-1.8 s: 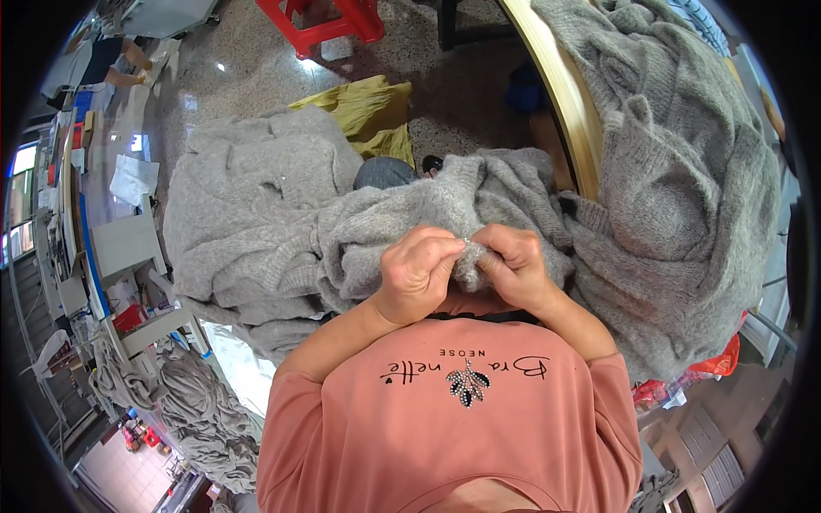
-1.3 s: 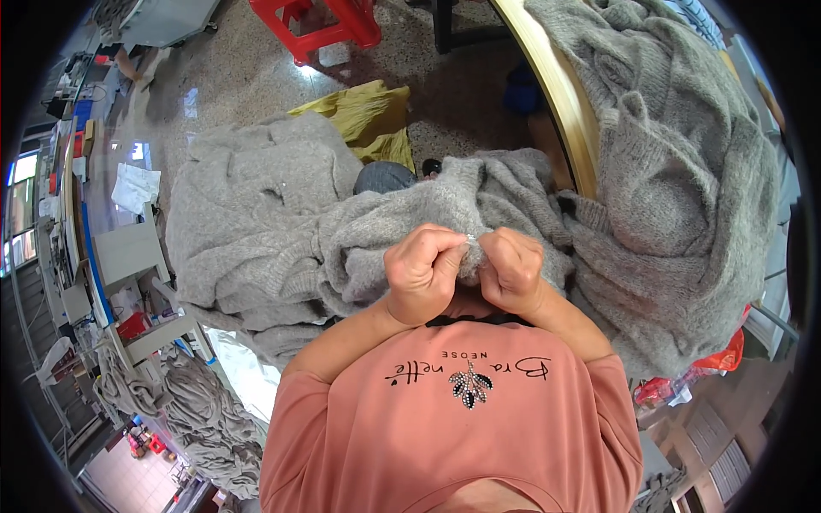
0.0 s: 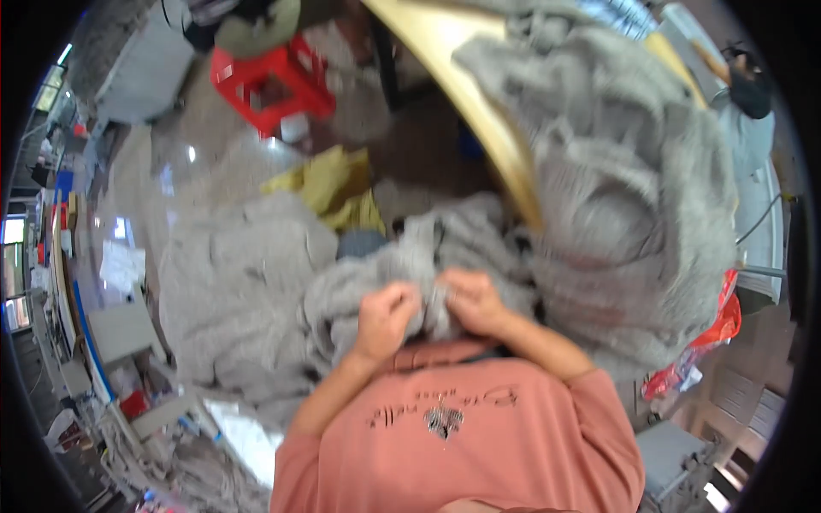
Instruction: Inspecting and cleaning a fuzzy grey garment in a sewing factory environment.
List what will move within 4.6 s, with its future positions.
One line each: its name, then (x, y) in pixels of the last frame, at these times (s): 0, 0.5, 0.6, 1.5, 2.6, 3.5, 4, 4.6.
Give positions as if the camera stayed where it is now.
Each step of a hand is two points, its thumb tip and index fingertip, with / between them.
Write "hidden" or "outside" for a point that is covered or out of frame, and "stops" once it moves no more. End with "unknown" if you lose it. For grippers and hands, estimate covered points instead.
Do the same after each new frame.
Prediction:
left hand: (417, 297)/(417, 298) (434, 307)/(433, 304) (428, 306)/(424, 302) (413, 304)/(412, 305) (377, 282)/(379, 282) (417, 295)/(420, 294) (413, 295)/(419, 292) (410, 296)/(415, 288)
right hand: (446, 299)/(433, 291) (445, 304)/(442, 287) (432, 308)/(431, 300) (418, 297)/(426, 295) (427, 305)/(421, 295) (442, 332)/(429, 324) (439, 314)/(436, 306) (434, 299)/(425, 281)

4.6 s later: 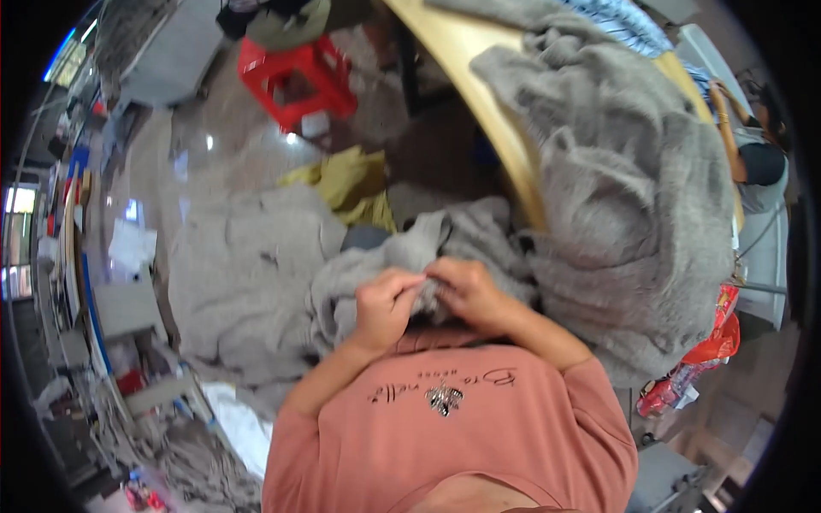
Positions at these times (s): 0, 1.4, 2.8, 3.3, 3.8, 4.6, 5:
fuzzy grey knit sweater: (417, 254) (413, 267) (403, 269) stops
left hand: (414, 288)/(419, 280) (401, 296)/(399, 288) (370, 283)/(375, 276) (337, 280)/(339, 270) (347, 280)/(349, 271) (421, 305)/(423, 298) (420, 306)/(420, 299)
right hand: (437, 292)/(429, 275) (455, 276)/(450, 267) (449, 286)/(450, 264) (455, 286)/(448, 277) (475, 287)/(475, 275) (440, 306)/(432, 299) (444, 304)/(432, 294)

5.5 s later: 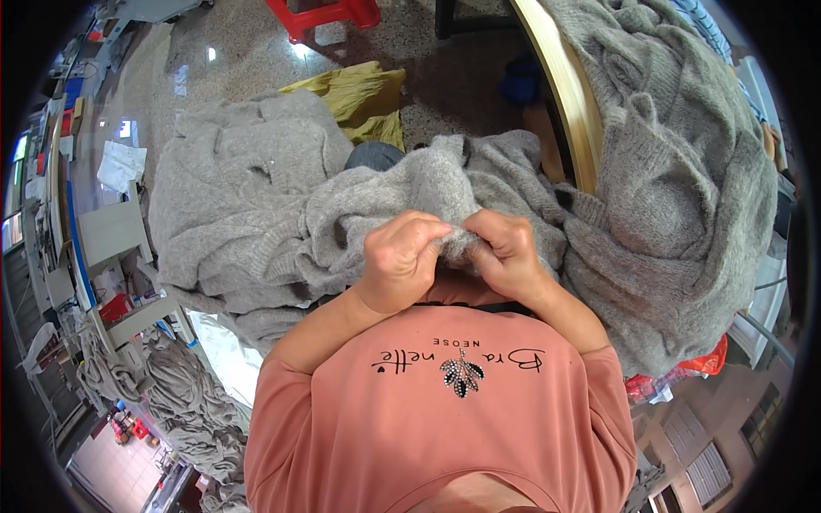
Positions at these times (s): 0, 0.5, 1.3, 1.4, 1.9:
fuzzy grey knit sweater: (434, 192) (451, 183) (296, 164) (222, 191) (99, 396)
left hand: (441, 234)/(445, 230) (432, 224)/(440, 218) (97, 220)/(97, 222) unknown
right hand: (474, 244)/(468, 232) (460, 221)/(463, 217) (484, 266)/(482, 248) (473, 261)/(470, 246) (467, 238)/(460, 232)

